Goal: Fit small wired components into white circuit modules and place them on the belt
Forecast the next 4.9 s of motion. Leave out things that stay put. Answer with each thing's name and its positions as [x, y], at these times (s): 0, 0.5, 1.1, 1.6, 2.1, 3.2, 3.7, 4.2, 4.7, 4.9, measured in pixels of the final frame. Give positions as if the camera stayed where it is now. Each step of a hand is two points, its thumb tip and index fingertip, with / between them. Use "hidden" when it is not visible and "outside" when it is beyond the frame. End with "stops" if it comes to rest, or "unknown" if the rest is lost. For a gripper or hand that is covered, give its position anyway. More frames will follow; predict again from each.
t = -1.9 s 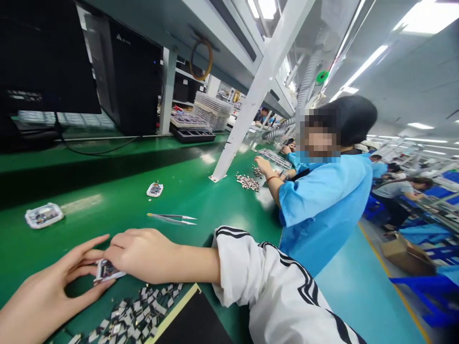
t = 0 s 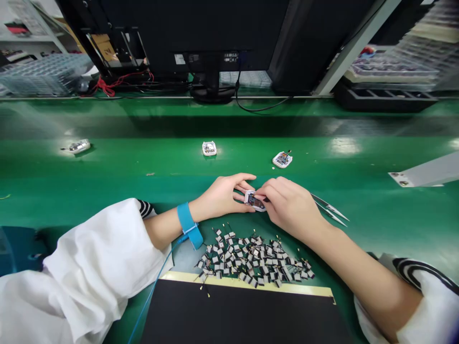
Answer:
white circuit module: [255, 201] [251, 201] [253, 202] [252, 202] [253, 203] [124, 126] [131, 144] [125, 144] stops
white circuit module: [209, 148] [209, 148] [209, 148] [209, 148] [209, 148] [209, 148] [202, 154] [256, 197] [245, 203] [242, 196]
left hand: [253, 212]/[257, 180] [254, 211]/[256, 175] [254, 212]/[258, 175] [253, 212]/[257, 176] [254, 213]/[257, 176] [146, 129]/[139, 121] [137, 135]/[131, 130] [240, 236]/[243, 234] [239, 235]/[248, 239] [242, 234]/[251, 237]
right hand: [263, 194]/[260, 198] [255, 193]/[255, 195] [259, 199]/[261, 202] [256, 197]/[257, 198] [258, 196]/[256, 195] [212, 126]/[198, 122] [191, 156]/[195, 151] [263, 216]/[262, 195] [248, 196]/[255, 200] [256, 194]/[265, 202]

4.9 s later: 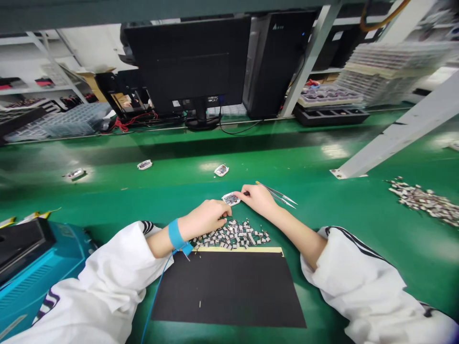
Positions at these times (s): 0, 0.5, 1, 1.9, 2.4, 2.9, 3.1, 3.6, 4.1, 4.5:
left hand: [223, 218]/[230, 219] [224, 206]/[232, 205] [233, 204]/[234, 205] [234, 204]/[236, 204] [235, 203]/[238, 203] [233, 197]/[237, 196] [234, 198]/[238, 197] [233, 200]/[237, 199] [233, 201]/[237, 200] [234, 203]/[238, 203]
right hand: [234, 192]/[242, 198] [239, 197]/[240, 200] [239, 197]/[239, 199] [238, 207]/[234, 191] [239, 208]/[235, 195] [243, 199]/[242, 199] [243, 198]/[242, 200] [243, 198]/[242, 202] [241, 206]/[237, 189] [241, 207]/[235, 191]

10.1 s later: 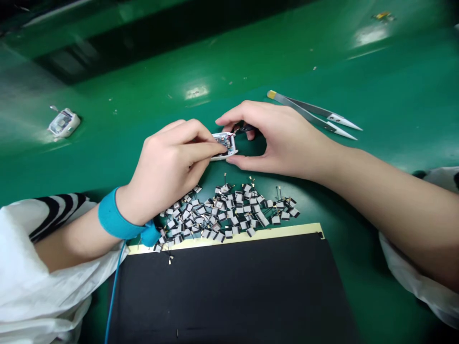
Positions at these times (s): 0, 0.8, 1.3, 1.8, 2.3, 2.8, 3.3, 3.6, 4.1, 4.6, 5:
white circuit module: [224, 144] [222, 145] [222, 145] [221, 146] [231, 150] [230, 166] [224, 139] [210, 137] [215, 144] [215, 140] [215, 135]
left hand: [217, 150]/[228, 152] [213, 151]/[226, 152] [214, 151]/[222, 156] [215, 152]/[223, 154] [198, 163]/[236, 114] [228, 179]/[235, 119] [218, 159]/[208, 94] [209, 154]/[201, 95] [211, 161]/[207, 102] [213, 159]/[205, 103] [213, 155]/[199, 104]
right hand: [229, 161]/[220, 133] [238, 132]/[236, 125] [230, 135]/[239, 144] [227, 134]/[240, 148] [253, 121]/[251, 132] [238, 164]/[223, 168] [208, 137]/[221, 136] [207, 131]/[207, 136] [197, 128]/[202, 134] [203, 127]/[205, 134] [199, 123]/[203, 128]

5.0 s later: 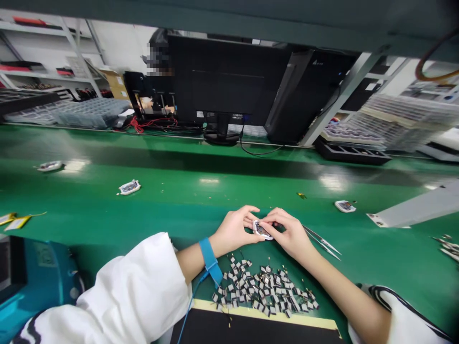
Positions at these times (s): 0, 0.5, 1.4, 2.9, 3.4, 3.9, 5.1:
white circuit module: [263, 229] [257, 231] [258, 231] hidden [192, 189] stops
white circuit module: [130, 187] [130, 187] [130, 187] [167, 178] [267, 234] [259, 231] [262, 232]
left hand: [267, 243]/[260, 213] [264, 245]/[258, 215] [263, 245]/[260, 216] [231, 205]/[231, 197] [251, 277]/[250, 263] [247, 239]/[246, 239] [242, 242]/[247, 249]
right hand: [261, 223]/[260, 225] [266, 229]/[260, 227] [260, 225]/[261, 229] [171, 186]/[168, 175] [275, 244]/[273, 232] [266, 242]/[265, 228] [260, 263]/[250, 259]

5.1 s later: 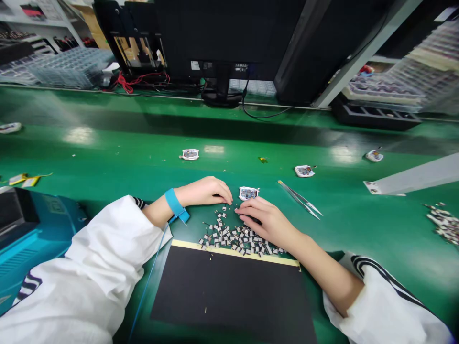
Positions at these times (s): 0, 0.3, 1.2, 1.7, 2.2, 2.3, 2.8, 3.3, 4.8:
white circuit module: [249, 193] [249, 193] [238, 188] [240, 187] [243, 187] stops
left hand: [229, 202]/[234, 208] [226, 199]/[231, 202] [234, 190]/[238, 191] [239, 192]/[240, 191] stops
right hand: [243, 218]/[236, 215] [252, 215]/[245, 210] [241, 191]/[237, 178] [243, 195]/[241, 176] stops

